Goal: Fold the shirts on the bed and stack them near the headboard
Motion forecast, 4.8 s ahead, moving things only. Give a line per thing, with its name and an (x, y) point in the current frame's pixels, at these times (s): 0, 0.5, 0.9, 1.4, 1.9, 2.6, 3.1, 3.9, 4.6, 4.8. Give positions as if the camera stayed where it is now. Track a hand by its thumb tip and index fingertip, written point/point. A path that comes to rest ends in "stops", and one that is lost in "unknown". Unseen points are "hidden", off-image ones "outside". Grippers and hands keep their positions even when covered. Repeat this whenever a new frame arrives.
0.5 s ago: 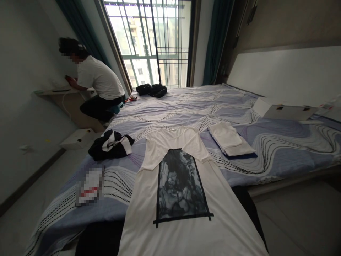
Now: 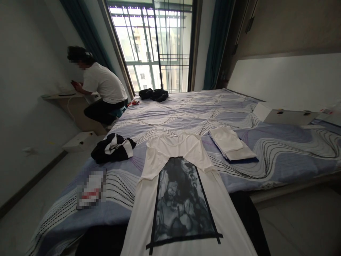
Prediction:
white T-shirt with dark print: hidden (176, 193) (177, 182) (176, 171) (176, 175) (174, 167) (175, 178) stops

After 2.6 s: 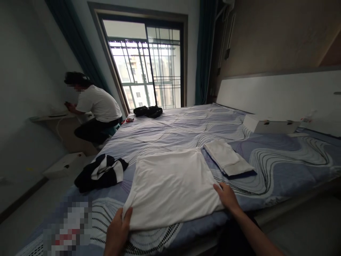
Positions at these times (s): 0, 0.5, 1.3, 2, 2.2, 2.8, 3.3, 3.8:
white T-shirt with dark print: (172, 188) (173, 202) (173, 201) (173, 201) (173, 201) (177, 204) stops
left hand: (131, 209)/(130, 217) (135, 222)/(134, 215) (157, 166)/(154, 160) (123, 201)/(123, 197) (126, 226)/(122, 234) unknown
right hand: (215, 185)/(217, 193) (215, 198)/(214, 189) (177, 162)/(180, 155) (214, 183)/(215, 174) (221, 202)/(223, 199) (231, 214)/(227, 199) (233, 230)/(211, 208) (211, 244)/(200, 218)

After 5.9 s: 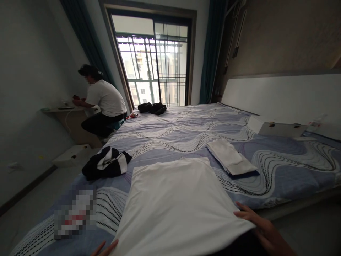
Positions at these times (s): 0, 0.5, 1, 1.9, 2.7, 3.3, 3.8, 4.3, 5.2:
white T-shirt with dark print: (176, 206) (172, 181) (171, 182) (172, 181) (173, 181) (186, 168) (193, 172) (194, 172) (189, 190)
right hand: (246, 226)/(236, 219) (205, 159)/(205, 159) (205, 160)/(205, 160) (200, 164)/(203, 157) (135, 211)/(140, 187) (191, 158)/(187, 157) (213, 172)/(214, 172) (217, 173)/(216, 171) (179, 188)/(177, 176)

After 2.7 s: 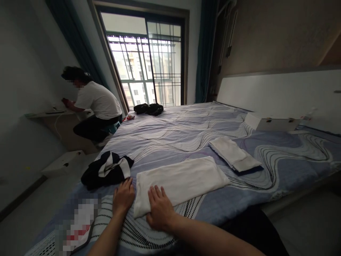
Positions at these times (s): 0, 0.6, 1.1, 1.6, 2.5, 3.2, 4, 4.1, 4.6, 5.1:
white T-shirt with dark print: (180, 183) (193, 168) (199, 172) (201, 172) (200, 191) (194, 192) (233, 147) (232, 152) stops
left hand: (131, 185)/(132, 178) (132, 183)/(131, 177) (162, 185)/(158, 178) (193, 192)/(194, 192) (189, 182)/(188, 173) (181, 189)/(178, 186) unknown
right hand: (146, 217)/(149, 191) (200, 157)/(195, 157) (221, 170)/(222, 170) (225, 171)/(224, 169) (190, 189)/(185, 177) (206, 175)/(207, 174) (237, 135)/(241, 127) (227, 143)/(229, 135) (220, 149)/(221, 143) (222, 141)/(223, 137)

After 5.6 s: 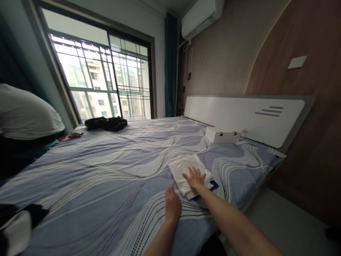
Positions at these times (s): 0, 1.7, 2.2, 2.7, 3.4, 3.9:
black T-shirt with red logo: (19, 228) (90, 230) (137, 213) outside outside outside
left hand: (173, 194)/(173, 183) (115, 255)/(124, 246) outside outside outside outside

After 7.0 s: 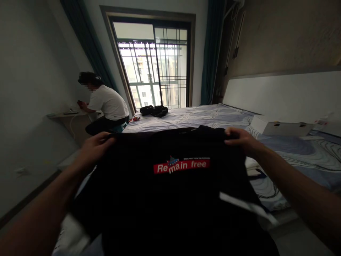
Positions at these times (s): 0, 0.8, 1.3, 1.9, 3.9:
black T-shirt with red logo: (170, 196) (180, 197) (177, 190) (174, 185) (183, 205)
left hand: (121, 140)/(117, 138) (159, 173)/(159, 166) (155, 154)/(153, 154) (154, 149)/(150, 148) unknown
right hand: (225, 141)/(224, 141) (209, 168)/(208, 157) (193, 149)/(194, 149) (191, 143)/(194, 141) (256, 212)/(252, 212)

